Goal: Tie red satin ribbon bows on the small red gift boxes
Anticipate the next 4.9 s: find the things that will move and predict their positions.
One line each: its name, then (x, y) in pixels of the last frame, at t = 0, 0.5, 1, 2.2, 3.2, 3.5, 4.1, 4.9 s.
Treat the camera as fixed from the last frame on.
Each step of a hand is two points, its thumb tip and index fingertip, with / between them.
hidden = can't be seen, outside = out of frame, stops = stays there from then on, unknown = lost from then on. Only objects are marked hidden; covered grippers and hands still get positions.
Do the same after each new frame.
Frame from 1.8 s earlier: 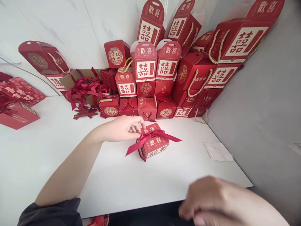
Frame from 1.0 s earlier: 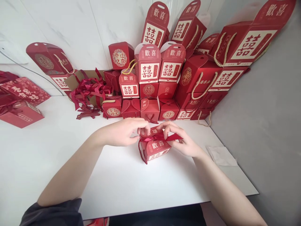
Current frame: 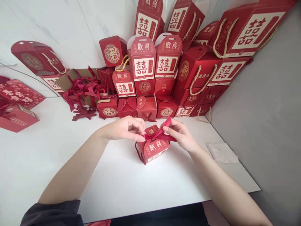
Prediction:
left hand: (145, 141)/(144, 140) (143, 130)/(141, 127) (143, 133)/(143, 133) (152, 146)/(146, 134) (143, 141)/(145, 135) (144, 135)/(146, 133) (146, 134)/(146, 134) (149, 137)/(144, 139)
right hand: (164, 127)/(163, 130) (167, 126)/(166, 129) (166, 126)/(167, 130) (157, 147)/(168, 151) (163, 137)/(165, 140) (157, 139)/(158, 141) (156, 141)/(159, 142) (158, 140)/(161, 139)

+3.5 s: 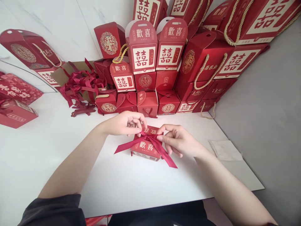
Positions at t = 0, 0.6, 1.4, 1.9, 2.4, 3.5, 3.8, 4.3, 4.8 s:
left hand: (143, 133)/(146, 130) (146, 131)/(146, 131) (149, 135)/(144, 136) (151, 136)/(142, 135) (149, 147)/(145, 135) (150, 144)/(146, 137) (152, 135)/(144, 136) (153, 134)/(143, 136) (151, 135)/(146, 132)
right hand: (157, 137)/(158, 139) (156, 139)/(159, 139) (158, 138)/(161, 137) (159, 133)/(159, 133) (158, 140)/(156, 140) (162, 134)/(174, 149) (161, 140)/(170, 151) (164, 139)/(159, 137) (162, 155)/(160, 158)

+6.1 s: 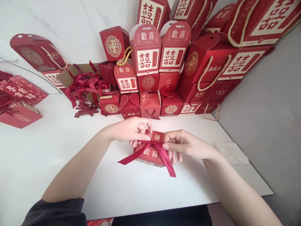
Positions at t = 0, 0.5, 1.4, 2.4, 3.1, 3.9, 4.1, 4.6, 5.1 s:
small red gift box with cream label: (151, 149) (154, 151) (156, 157) (163, 151) (150, 148) (154, 151) stops
red satin ribbon bow: (151, 143) (155, 146) (160, 150) (174, 142) (165, 141) (158, 145) (157, 147) (158, 149) (155, 145)
left hand: (152, 140)/(150, 136) (152, 141)/(150, 140) (161, 148)/(156, 146) (161, 142)/(156, 141) (159, 138)/(154, 136) (157, 140)/(151, 141) (159, 143)/(151, 141) (161, 147)/(149, 140) (153, 156)/(149, 140)
right hand: (162, 146)/(167, 152) (165, 147)/(170, 152) (158, 136)/(161, 143) (166, 129)/(168, 139) (151, 158)/(145, 160) (174, 154)/(185, 159) (176, 165)/(184, 168) (182, 167)/(184, 169) (165, 142)/(167, 145)

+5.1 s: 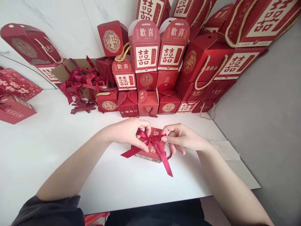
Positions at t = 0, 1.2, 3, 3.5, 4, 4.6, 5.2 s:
small red gift box with cream label: (150, 146) (152, 144) (12, 109) outside stops
red satin ribbon bow: (150, 139) (151, 138) hidden outside stops
small red gift box with gold emblem: (128, 104) (128, 104) (128, 104) (127, 104) (117, 121) (137, 150) (139, 150)
left hand: (149, 152)/(146, 137) (150, 133)/(148, 133) (71, 106)/(65, 103) (118, 99)/(111, 94) (107, 107)/(106, 111) (135, 142)/(136, 138) (133, 144)/(134, 142)
right hand: (161, 138)/(163, 142) (166, 126)/(172, 138) (162, 124)/(165, 135) (158, 119)/(159, 122) (155, 117)/(155, 122) (151, 158)/(155, 167) (158, 161)/(153, 161)

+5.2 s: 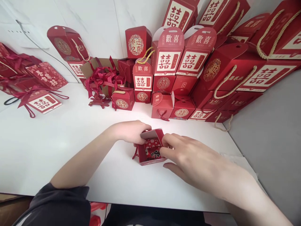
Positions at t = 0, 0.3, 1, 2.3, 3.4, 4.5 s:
small red gift box with gold emblem: (151, 148) (157, 138) (160, 125) (166, 128) stops
long red satin ribbon: hidden hidden (100, 87) (171, 119) (240, 146) (193, 144)
dark red flower-shaped tag: hidden hidden hidden (161, 151) (112, 110) (112, 110)
left hand: (145, 142)/(146, 140) (155, 121)/(155, 123) (111, 92)/(111, 90) (167, 133)/(166, 131) (108, 108)/(102, 107) (171, 177)/(168, 178)
right hand: (170, 162)/(164, 162) (157, 148)/(156, 152) (156, 133)/(159, 116) (187, 97)/(179, 100) outside (265, 65)/(258, 66)

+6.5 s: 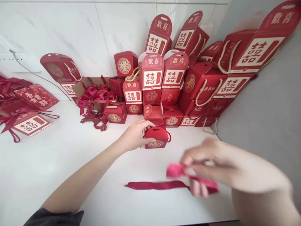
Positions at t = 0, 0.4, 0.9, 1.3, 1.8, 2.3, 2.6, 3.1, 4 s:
long red satin ribbon: (181, 184) (175, 183) (175, 184) (174, 184) (173, 184) (173, 184) (173, 184) (180, 174) (154, 166)
left hand: (156, 140)/(155, 128) (155, 137)/(155, 131) (155, 138)/(154, 138) (156, 137)/(152, 140) (157, 135)/(153, 142) (157, 134)/(154, 143) (157, 129)/(152, 141) (151, 125)/(155, 120) (144, 125)/(145, 126)
right hand: (191, 180)/(193, 191) (165, 139)/(159, 148) (167, 139)/(159, 146) (168, 139)/(159, 145) (169, 139)/(160, 145) (165, 139)/(157, 145) (161, 141)/(155, 150) (163, 128)/(154, 127) (152, 126)/(150, 130)

